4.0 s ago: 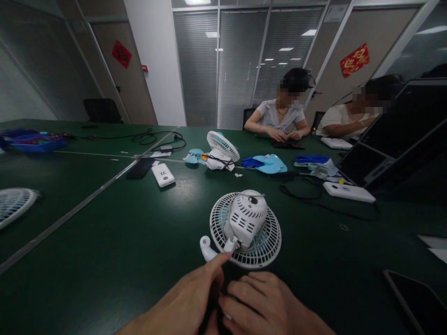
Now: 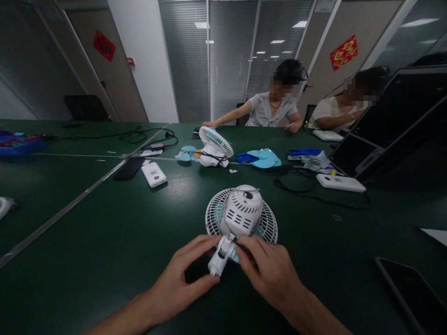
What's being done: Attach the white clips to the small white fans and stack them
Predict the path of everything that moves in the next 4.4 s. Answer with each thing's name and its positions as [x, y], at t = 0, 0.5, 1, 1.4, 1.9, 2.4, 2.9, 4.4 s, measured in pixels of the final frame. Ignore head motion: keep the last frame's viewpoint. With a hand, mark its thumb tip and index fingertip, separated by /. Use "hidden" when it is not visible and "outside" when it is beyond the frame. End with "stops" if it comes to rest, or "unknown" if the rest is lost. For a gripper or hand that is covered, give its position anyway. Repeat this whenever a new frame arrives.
small white fan with dark hole in motor housing: [242, 219] [242, 219] [242, 219] [242, 219] [242, 219] [242, 219] [242, 219] [46, 214]
white plastic clip bracket: [220, 258] [219, 258] [219, 257] [218, 256] [218, 258] [220, 258] [217, 256] outside
light blue thumb screw: [235, 255] [234, 254] [235, 252] [233, 253] [234, 253] [236, 253] [232, 252] outside
left hand: [217, 279]/[224, 242] [216, 279]/[224, 241] [215, 278]/[224, 241] [215, 278]/[223, 242] [215, 279]/[224, 241] [215, 278]/[224, 241] [213, 275]/[223, 240] [19, 238]/[13, 226]
right hand: [240, 252]/[238, 250] [242, 261]/[234, 251] [239, 261]/[238, 248] [240, 252]/[239, 261] [238, 258]/[238, 254] [247, 254]/[241, 250] [236, 242]/[231, 270] [251, 245]/[253, 265]

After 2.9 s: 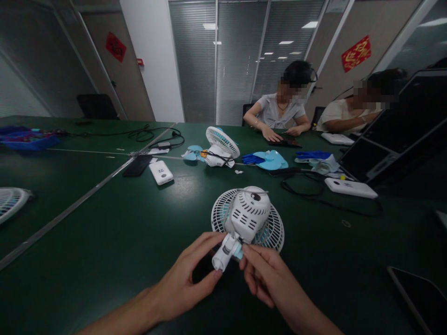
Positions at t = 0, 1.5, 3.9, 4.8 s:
small white fan with dark hole in motor housing: [248, 220] [63, 205] [76, 174] [76, 174]
small white fan with light blue cap: [13, 203] [13, 203] [13, 203] [188, 216]
white plastic clip bracket: [223, 254] [6, 243] [46, 192] [46, 192]
white plastic clip bracket: hidden hidden outside [150, 273]
light blue thumb screw: [238, 251] [22, 231] [59, 185] [59, 185]
left hand: [219, 273]/[230, 239] [37, 227]/[32, 216] unknown
right hand: [243, 242]/[237, 270] [258, 246]/[259, 265] [253, 243]/[254, 261] [249, 249]/[251, 268]

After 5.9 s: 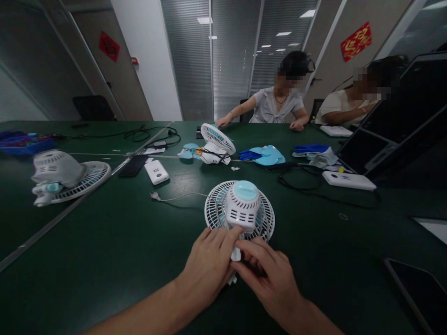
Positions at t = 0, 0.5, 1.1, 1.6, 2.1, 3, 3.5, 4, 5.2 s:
white plastic clip bracket: [232, 277] [226, 271] [222, 269] [226, 271] [221, 253] [218, 243] [224, 243] stops
white thumb screw: [236, 254] [258, 241] [246, 239] [243, 243] [242, 244] [243, 243] [246, 236] [240, 240] [237, 239]
left hand: [234, 257]/[244, 231] [218, 288]/[231, 263] [225, 272]/[221, 252] [228, 261]/[220, 245] [223, 242]/[217, 241] [225, 260]/[219, 229] [226, 257]/[222, 230] [226, 260]/[222, 234] [228, 263]/[225, 236]
right hand: [238, 262]/[236, 249] [263, 245]/[261, 241] [251, 244]/[248, 238] [249, 246]/[246, 241] [246, 249]/[245, 243] [245, 248]/[246, 248] [248, 243]/[252, 248] [245, 246]/[241, 253] [240, 239]/[235, 239]

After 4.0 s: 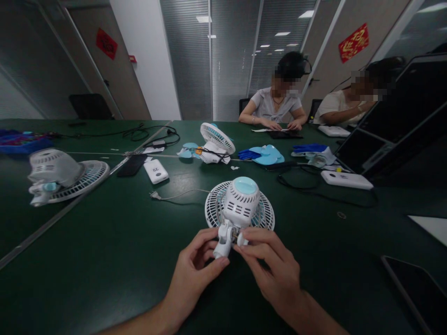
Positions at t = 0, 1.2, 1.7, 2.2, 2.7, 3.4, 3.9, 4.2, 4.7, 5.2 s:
right hand: [246, 245]/[242, 251] [241, 238]/[235, 238] [241, 239]/[239, 250] [241, 240]/[237, 250] [239, 245]/[237, 245] [245, 246]/[234, 233] [238, 239]/[235, 233] [244, 245]/[236, 237] [242, 237]/[239, 238] [245, 243]/[233, 241]

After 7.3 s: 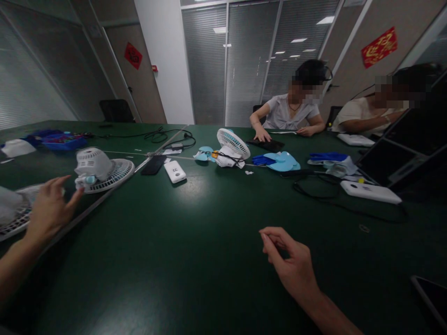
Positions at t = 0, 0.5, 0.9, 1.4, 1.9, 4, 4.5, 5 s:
small white fan with dark hole in motor housing: [103, 170] [107, 169] [105, 170] [103, 175] [145, 211] [261, 217] stops
light blue thumb screw: [90, 180] [104, 175] [107, 176] [103, 183] [139, 252] [273, 245] stops
left hand: [85, 181]/[72, 177] [106, 180]/[100, 171] [112, 181]/[106, 173] [106, 190]/[104, 182] [133, 251]/[142, 242] unknown
right hand: [264, 240]/[259, 236] [263, 239]/[258, 237] [262, 239]/[258, 237] [261, 239]/[258, 239] [259, 242]/[255, 240] [272, 247]/[265, 243] stops

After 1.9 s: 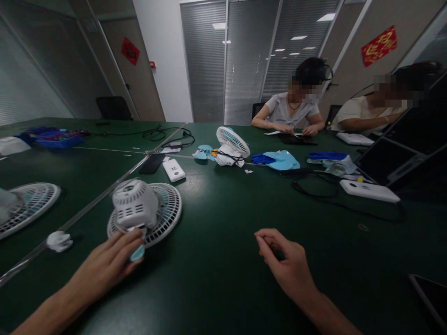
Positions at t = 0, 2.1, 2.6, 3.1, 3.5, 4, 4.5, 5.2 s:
small white fan with dark hole in motor housing: [143, 210] [261, 216] stops
white plastic clip bracket: [59, 242] hidden hidden hidden [199, 246] [235, 244] [238, 240] [242, 236]
light blue thumb screw: [138, 252] [274, 245] [274, 246] [273, 246] [273, 251] [263, 251] [262, 249] [256, 249]
right hand: [260, 242]/[255, 239] [273, 247]/[266, 243] [273, 247]/[267, 243] [273, 247]/[267, 245] [272, 254]/[266, 251] [263, 254]/[257, 251] [263, 253]/[257, 251] [259, 252]/[252, 244]

